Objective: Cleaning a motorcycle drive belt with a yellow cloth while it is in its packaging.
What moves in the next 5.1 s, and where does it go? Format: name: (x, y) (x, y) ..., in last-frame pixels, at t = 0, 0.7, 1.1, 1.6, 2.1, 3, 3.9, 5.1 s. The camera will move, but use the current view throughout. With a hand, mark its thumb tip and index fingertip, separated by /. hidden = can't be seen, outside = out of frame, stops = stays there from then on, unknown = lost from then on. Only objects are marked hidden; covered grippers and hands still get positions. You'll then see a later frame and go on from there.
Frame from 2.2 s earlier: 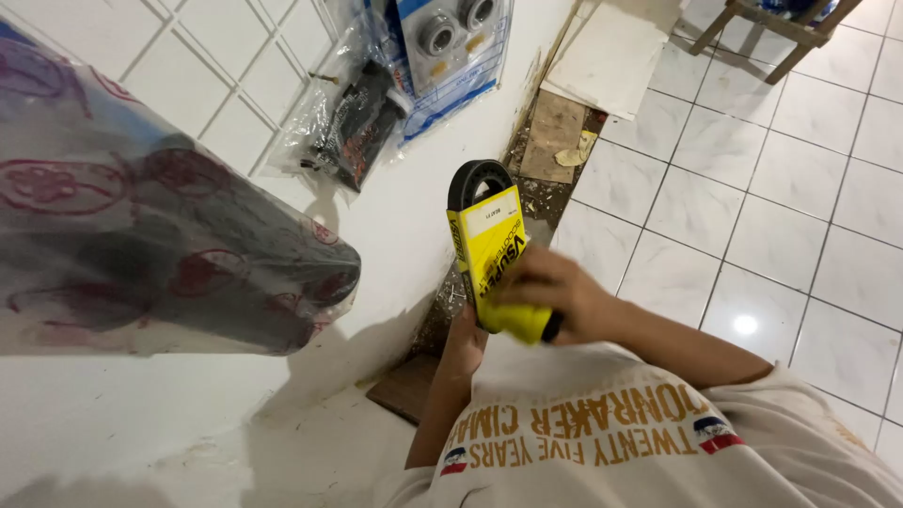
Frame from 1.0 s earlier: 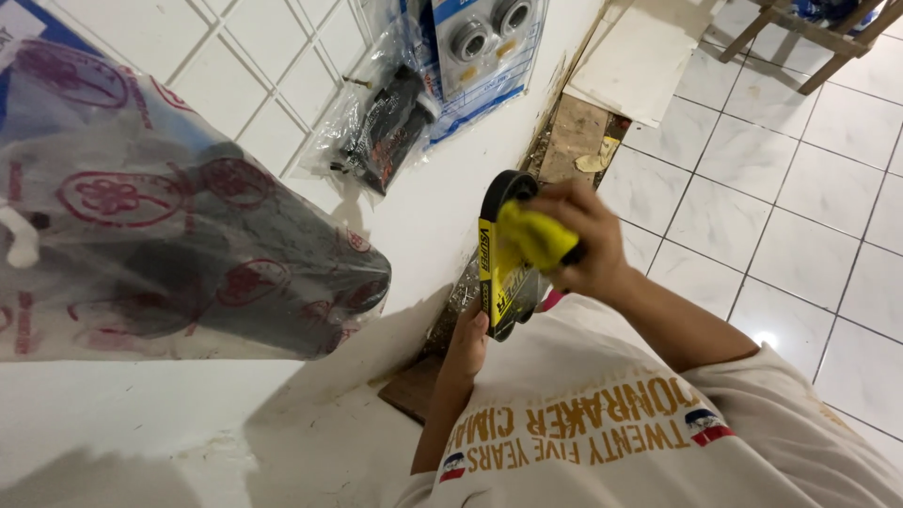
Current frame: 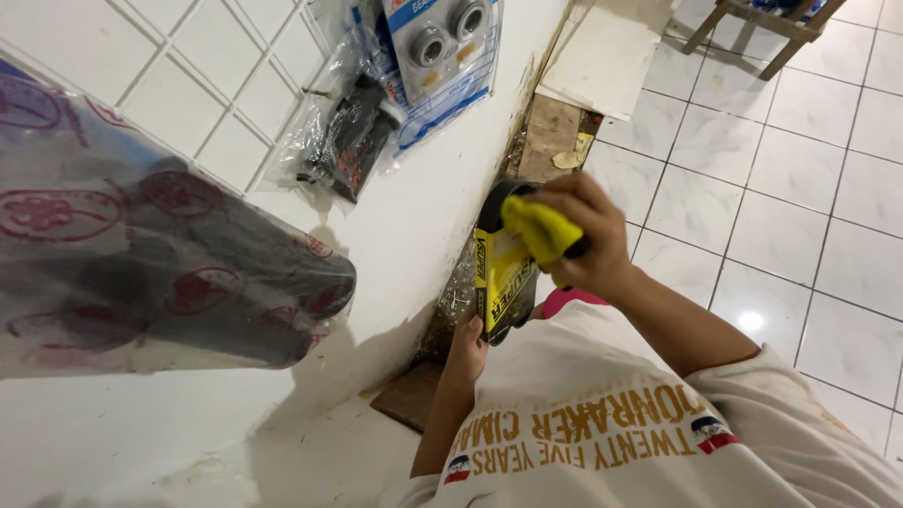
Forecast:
black drive belt in yellow sleeve: (505, 264) (483, 255) (480, 257) (486, 257) (485, 253) (473, 252) (517, 283) (504, 269)
yellow cloth with black trim: (542, 229) (553, 254) (533, 265) (523, 265) (513, 271) (528, 300) (598, 240) (586, 223)
left hand: (492, 316)/(497, 297) (449, 309)/(482, 287) (445, 315)/(476, 285) (457, 317)/(483, 293) (456, 320)/(479, 290) (489, 321)/(466, 262) (520, 349)/(474, 270) (513, 324)/(448, 267)
right hand: (535, 235)/(528, 199) (549, 257)/(540, 224) (528, 299)/(519, 236) (521, 303)/(504, 240) (505, 300)/(493, 248) (525, 315)/(506, 276) (608, 256)/(571, 208) (602, 238)/(568, 193)

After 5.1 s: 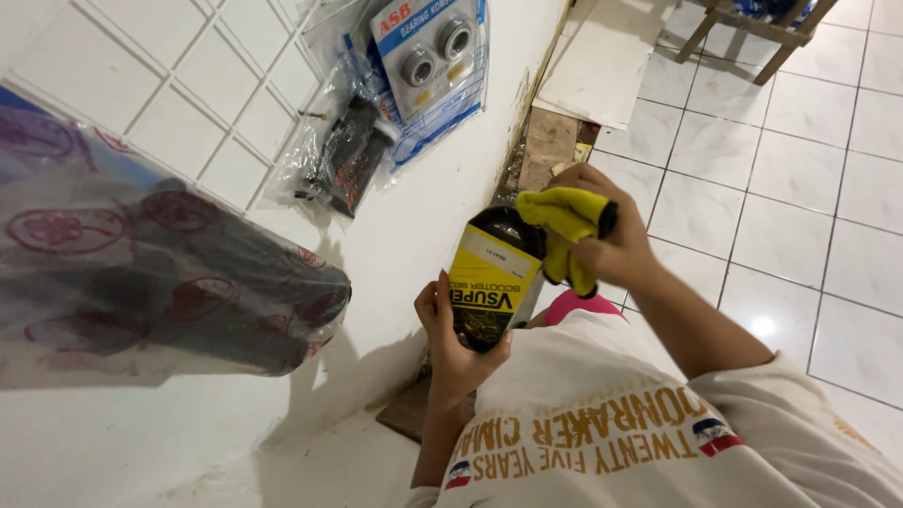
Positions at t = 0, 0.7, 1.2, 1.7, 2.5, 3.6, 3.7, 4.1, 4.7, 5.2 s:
black drive belt in yellow sleeve: (494, 277) (481, 281) (453, 271) (446, 274) (451, 276) (501, 299) (514, 311) (519, 320) (507, 315) (485, 293)
yellow cloth with black trim: (567, 229) (520, 261) (491, 322) (510, 307) (526, 285) (551, 223) (547, 221) (519, 240) (503, 233) (521, 210)
left hand: (504, 331)/(438, 276) (481, 344)/(462, 274) (439, 312)/(436, 276) (448, 318)/(420, 285) (465, 318)/(437, 284) (486, 337)/(471, 289) (489, 346)/(474, 297) (484, 346)/(476, 311) (474, 341)/(467, 311) (468, 330)/(454, 303)
right hand: (583, 243)/(549, 200) (502, 297)/(498, 244) (485, 347)/(462, 331) (513, 315)/(487, 287) (509, 270)/(505, 254) (537, 225)/(527, 191) (529, 233)/(507, 211) (510, 258)/(485, 244) (495, 256)/(473, 239) (505, 206)/(493, 179)

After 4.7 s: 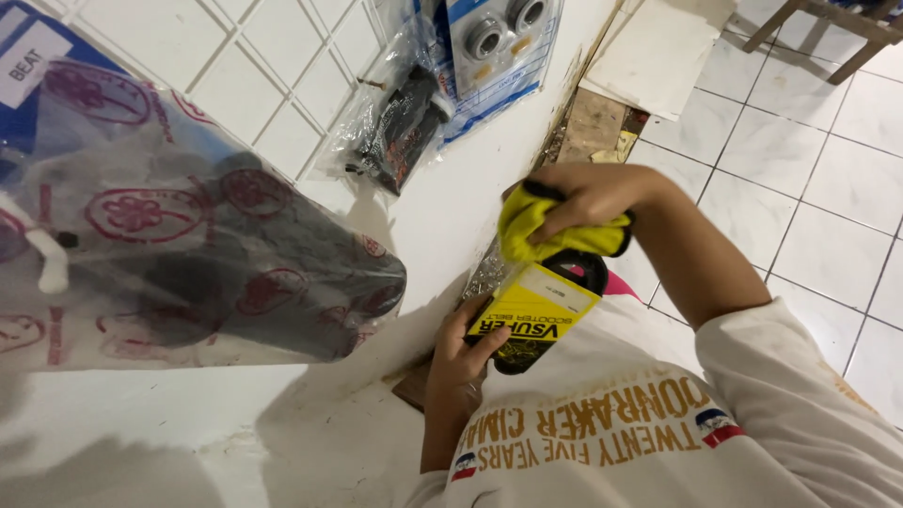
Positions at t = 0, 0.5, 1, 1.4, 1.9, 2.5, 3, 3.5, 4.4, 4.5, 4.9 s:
black drive belt in yellow sleeve: (539, 306) (518, 281) (528, 274) (527, 271) (501, 255) (534, 235) (523, 237) (520, 243) (497, 237) (480, 231) (536, 252)
yellow cloth with black trim: (550, 223) (569, 200) (593, 220) (601, 227) (573, 263) (602, 200) (595, 208) (592, 196) (577, 225) (566, 247) (614, 216)
left hand: (503, 329)/(498, 298) (497, 317)/(484, 287) (511, 312)/(496, 281) (511, 308)/(496, 278) (506, 298)/(485, 271) (530, 292)/(508, 250) (514, 290)/(505, 249) (511, 296)/(493, 252) (485, 294)/(473, 242) (469, 290)/(459, 239) (520, 305)/(503, 252)
right hand: (540, 245)/(516, 226) (553, 194)/(543, 165) (581, 207)/(577, 183) (592, 221)/(596, 190) (561, 257)/(559, 230) (589, 194)/(589, 168) (584, 216)/(589, 174) (581, 196)/(579, 169) (565, 232)/(562, 191) (556, 252)/(554, 212) (598, 219)/(607, 181)

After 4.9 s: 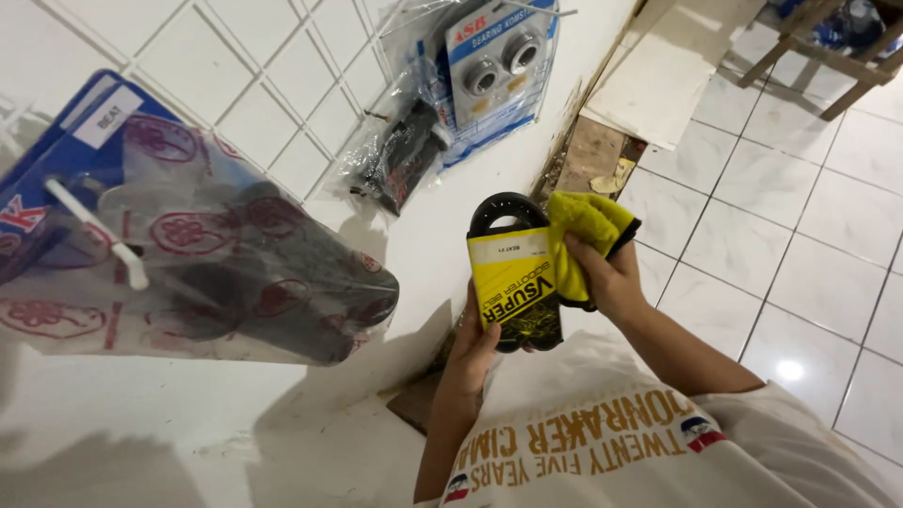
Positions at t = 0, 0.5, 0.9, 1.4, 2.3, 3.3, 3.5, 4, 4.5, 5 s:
black drive belt in yellow sleeve: (514, 272) (494, 266) (492, 269) (514, 278) (480, 271) (554, 351) (574, 355) (534, 328) (505, 286) (534, 310)
yellow cloth with black trim: (587, 240) (568, 270) (567, 275) (586, 252) (564, 307) (576, 274) (554, 299) (596, 250) (583, 277) (615, 255)
left hand: (497, 322)/(483, 271) (483, 320)/(461, 273) (479, 324)/(461, 272) (494, 334)/(485, 274) (472, 325)/(451, 276) (510, 355)/(515, 316) (528, 361)/(535, 334) (485, 341)/(487, 315) (479, 326)/(481, 301) (495, 332)/(498, 309)
right hand: (572, 242)/(581, 207) (558, 276)/(565, 235) (558, 281)/(563, 242) (573, 258)/(576, 225) (551, 309)/(551, 272) (573, 289)/(545, 275) (551, 318)/(524, 305) (590, 256)/(568, 230) (569, 276)/(572, 245) (611, 261)/(598, 227)

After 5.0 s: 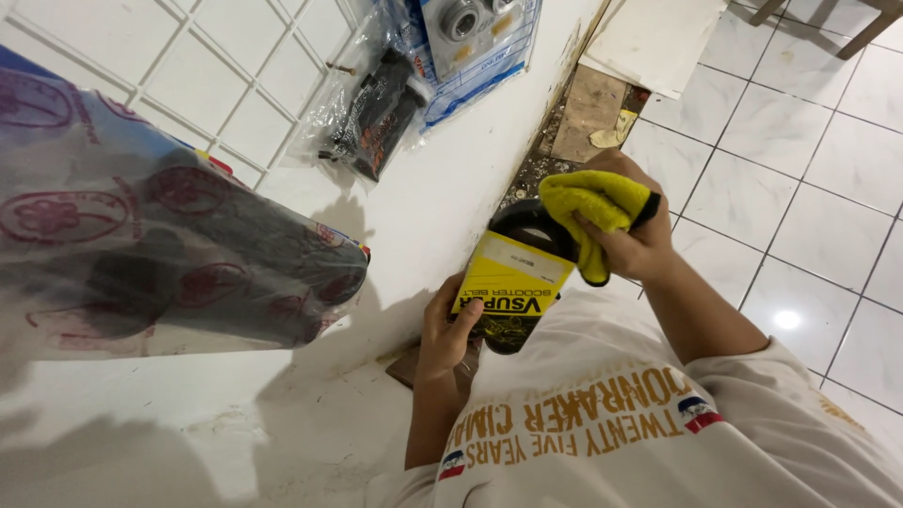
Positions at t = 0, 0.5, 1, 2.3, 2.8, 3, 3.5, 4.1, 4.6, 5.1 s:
black drive belt in yellow sleeve: (518, 277) (549, 325) (530, 298) (540, 309) (563, 322) (540, 303) (507, 256) (517, 258) (538, 308) (543, 304)
yellow cloth with black trim: (594, 214) (561, 258) (591, 220) (572, 231) (560, 263) (587, 225) (594, 209) (597, 203) (559, 231) (548, 229)
left hand: (476, 300)/(481, 276) (508, 328)/(508, 295) (480, 310)/(482, 284) (496, 322)/(500, 287) (520, 323)/(519, 297) (495, 312)/(493, 284) (471, 292)/(471, 263) (489, 295)/(483, 256) (497, 324)/(499, 286) (493, 315)/(494, 285)
right hand: (590, 222)/(575, 185) (563, 278)/(525, 255) (587, 228)/(563, 199) (570, 245)/(537, 231) (561, 282)/(519, 261) (594, 238)/(557, 199) (580, 210)/(589, 175) (582, 198)/(595, 158) (555, 249)/(522, 225) (542, 248)/(515, 238)

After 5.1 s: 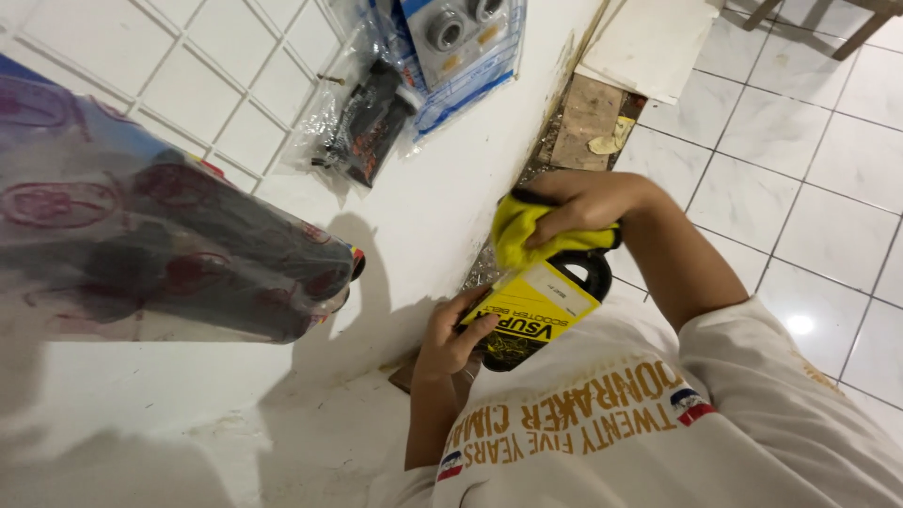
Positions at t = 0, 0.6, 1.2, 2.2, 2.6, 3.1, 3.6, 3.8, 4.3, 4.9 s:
black drive belt in yellow sleeve: (540, 305) (492, 268) (496, 263) (467, 244) (506, 253) (525, 287) (544, 314) (521, 304) (524, 310) (501, 300)
yellow cloth with black trim: (539, 229) (557, 203) (570, 219) (553, 273) (587, 222) (573, 196) (534, 258) (523, 246) (482, 271) (532, 245)
left hand: (491, 317)/(492, 288) (461, 302)/(457, 274) (472, 304)/(467, 272) (464, 292)/(450, 254) (495, 299)/(490, 256) (491, 312)/(489, 272) (510, 327)/(501, 292) (486, 307)/(467, 293) (491, 304)/(462, 294) (462, 298)/(434, 290)
right hand: (533, 248)/(508, 239) (546, 205)/(543, 163) (558, 218)/(559, 189) (539, 266)/(535, 242) (568, 217)/(580, 185) (559, 205)/(541, 167) (534, 277)/(507, 267) (524, 264)/(497, 251) (484, 282)/(456, 264) (531, 267)/(500, 249)

